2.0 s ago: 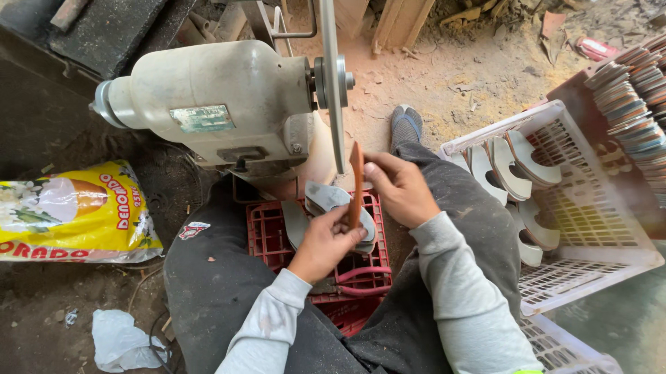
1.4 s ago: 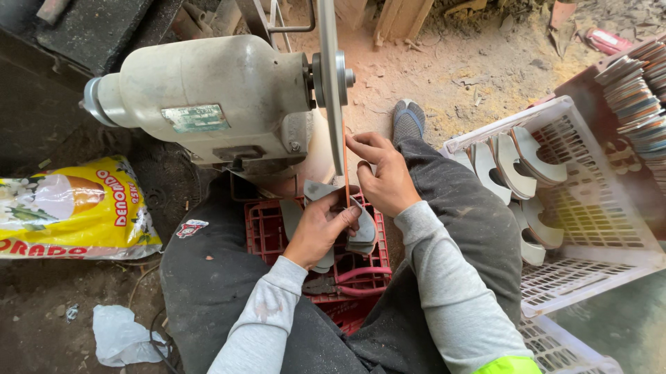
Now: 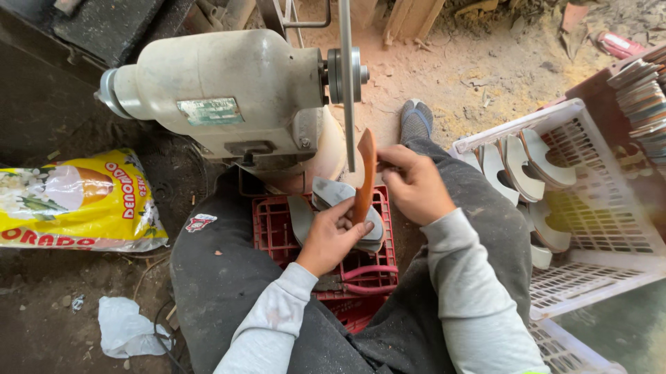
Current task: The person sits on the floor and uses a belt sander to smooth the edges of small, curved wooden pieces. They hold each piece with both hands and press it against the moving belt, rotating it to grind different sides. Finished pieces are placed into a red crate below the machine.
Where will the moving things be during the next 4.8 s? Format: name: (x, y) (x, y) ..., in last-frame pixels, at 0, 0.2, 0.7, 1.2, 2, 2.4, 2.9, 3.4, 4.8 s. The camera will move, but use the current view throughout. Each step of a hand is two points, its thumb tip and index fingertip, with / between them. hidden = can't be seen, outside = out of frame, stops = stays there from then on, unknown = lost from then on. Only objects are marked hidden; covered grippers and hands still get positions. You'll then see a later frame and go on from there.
orange curved flat piece: (367, 179) (358, 156) (358, 189) (358, 160) (397, 227) (396, 235) (362, 162) (357, 161) (357, 176)
left hand: (370, 224)/(362, 200) (367, 196)/(371, 194) (365, 238)/(364, 217) (366, 202)/(371, 196) (410, 289)/(383, 266) (378, 271)/(370, 218) (371, 201)/(372, 181) (368, 198)/(373, 182) (369, 222)/(364, 199)
right hand: (389, 171)/(373, 153) (376, 158)/(359, 127) (386, 187)/(362, 167) (376, 158)/(361, 132) (397, 235)/(380, 191) (390, 215)/(380, 197) (382, 162)/(367, 144) (388, 172)/(359, 141) (379, 173)/(365, 163)

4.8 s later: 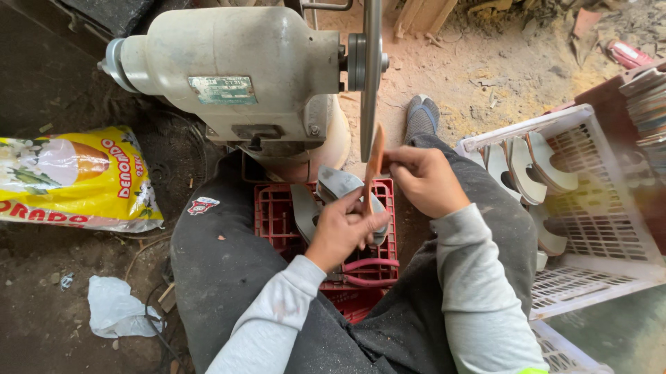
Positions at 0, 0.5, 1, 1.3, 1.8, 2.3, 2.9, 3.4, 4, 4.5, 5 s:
orange curved flat piece: (373, 168) (367, 176) (369, 188) (369, 188) (380, 207) (398, 202) (372, 171) (392, 198) (374, 161) (369, 182) (386, 202)
left hand: (384, 215)/(377, 193) (378, 196)/(380, 197) (371, 241)/(339, 193) (372, 239)/(342, 191) (351, 237)/(352, 199) (375, 221)/(347, 180) (381, 205)/(383, 198) (368, 232)/(360, 203) (383, 187)/(387, 187) (378, 221)/(380, 219) (367, 243)/(354, 216)
right hand: (396, 167)/(381, 156) (388, 162)/(371, 143) (408, 188)/(388, 181) (418, 180)/(392, 160) (418, 176)/(394, 161) (406, 196)/(408, 193) (388, 156)/(377, 135) (410, 188)/(388, 177) (388, 147)/(373, 119) (383, 180)/(368, 152) (407, 196)/(397, 186)

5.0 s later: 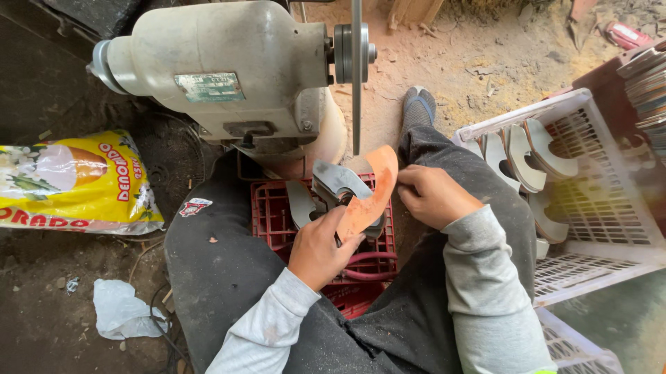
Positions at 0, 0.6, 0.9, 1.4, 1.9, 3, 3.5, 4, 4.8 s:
orange curved flat piece: (379, 195) (363, 179) (378, 200) (416, 179) (366, 155) (364, 153) (372, 165) (362, 144) (363, 156)
left hand: (361, 237)/(347, 210) (374, 218)/(377, 210) (366, 241)/(352, 222) (380, 224)/(362, 190) (369, 190)/(366, 168) (367, 191)/(364, 168) (367, 217)/(360, 190) (366, 197)/(366, 174) (364, 208)/(359, 178)
right hand: (401, 189)/(390, 178) (387, 179)/(363, 143) (419, 184)/(403, 153) (410, 172)/(417, 158) (382, 145)/(367, 122) (386, 146)/(367, 119) (394, 160)/(380, 144) (384, 152)/(365, 122) (387, 157)/(366, 130)

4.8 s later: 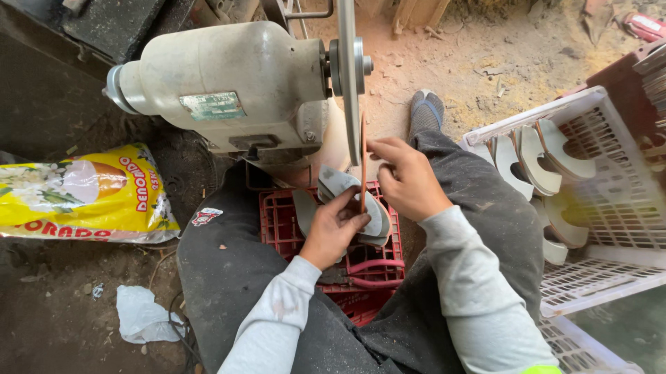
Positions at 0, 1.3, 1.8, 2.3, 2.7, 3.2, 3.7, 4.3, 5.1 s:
orange curved flat piece: (364, 166) (364, 156) (364, 160) (399, 202) (389, 204) (363, 161) (363, 181) (362, 178) (362, 185)
left hand: (368, 218)/(363, 188) (369, 205)/(365, 179) (369, 204)/(372, 186) (425, 269)/(404, 232) (385, 245)/(370, 197) (366, 186)/(374, 175) (369, 214)/(373, 198) (364, 196)/(376, 184) (363, 196)/(376, 189)
right hand: (387, 168)/(366, 142) (385, 164)/(370, 138) (383, 170)/(365, 138) (419, 218)/(405, 178) (408, 181)/(400, 172) (389, 158)/(363, 125) (392, 180)/(367, 159) (381, 161)/(360, 136) (380, 162)/(361, 143)

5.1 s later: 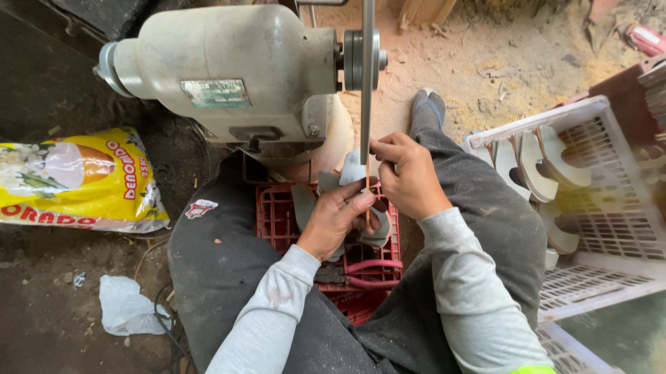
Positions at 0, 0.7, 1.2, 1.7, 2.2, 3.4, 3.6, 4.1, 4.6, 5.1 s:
orange curved flat piece: (368, 182) (370, 179) (358, 187) (362, 207) (404, 185) (369, 176) (380, 195) (409, 179) (405, 192) (363, 204)
gray curved flat piece: (354, 172) (354, 172) (354, 172) (354, 172) (354, 172) (354, 172) (354, 172) (355, 186) (358, 191) hidden
left hand: (370, 192)/(382, 186) (377, 218)/(373, 187) (367, 214)/(370, 193) (351, 242)/(339, 199) (372, 224)/(356, 190) (373, 222)/(373, 205) (366, 241)/(355, 208) (353, 222)/(337, 197) (376, 217)/(354, 206) (337, 217)/(336, 210)
right hand: (389, 158)/(370, 138) (397, 165)/(382, 160) (386, 170)/(364, 156) (416, 174)/(394, 164) (411, 185)/(418, 174) (393, 184)/(373, 164) (397, 200)/(385, 190) (418, 165)/(422, 158) (416, 175)/(408, 156) (375, 187)/(362, 171)

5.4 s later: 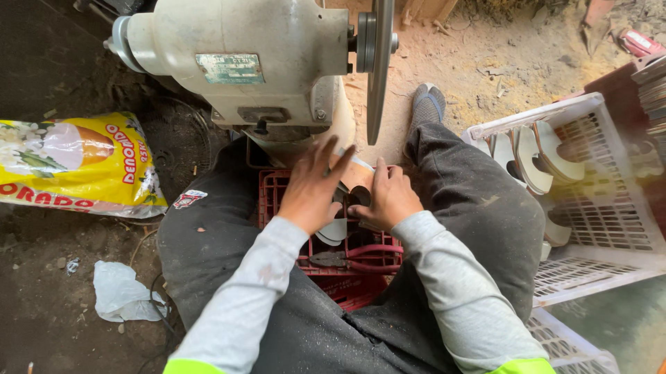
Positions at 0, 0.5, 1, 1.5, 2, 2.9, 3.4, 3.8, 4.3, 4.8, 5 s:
orange curved flat piece: (363, 177) (368, 170) (391, 183) stops
gray curved flat piece: (329, 233) (329, 233) (311, 201) (308, 236) (399, 202) (386, 144) (386, 137) (383, 157) (389, 139) (387, 149) (397, 168)
left hand: (335, 200)/(347, 150) (339, 179)/(360, 153) (300, 196)/(290, 166) (315, 195)/(313, 177) (386, 242)/(394, 227) (388, 190)/(387, 178) (390, 180)/(389, 172) (388, 203)/(386, 186) (395, 179)/(393, 170) (389, 195)/(388, 193) (386, 216)/(377, 193)
right hand: (355, 212)/(383, 162) (365, 196)/(381, 174) (320, 237)/(319, 224) (333, 225)/(330, 220) (401, 177)/(396, 157) (402, 139)/(387, 114) (398, 134)/(386, 110) (398, 155)/(384, 132) (401, 136)/(391, 108) (400, 155)/(387, 125) (412, 171)/(390, 160)

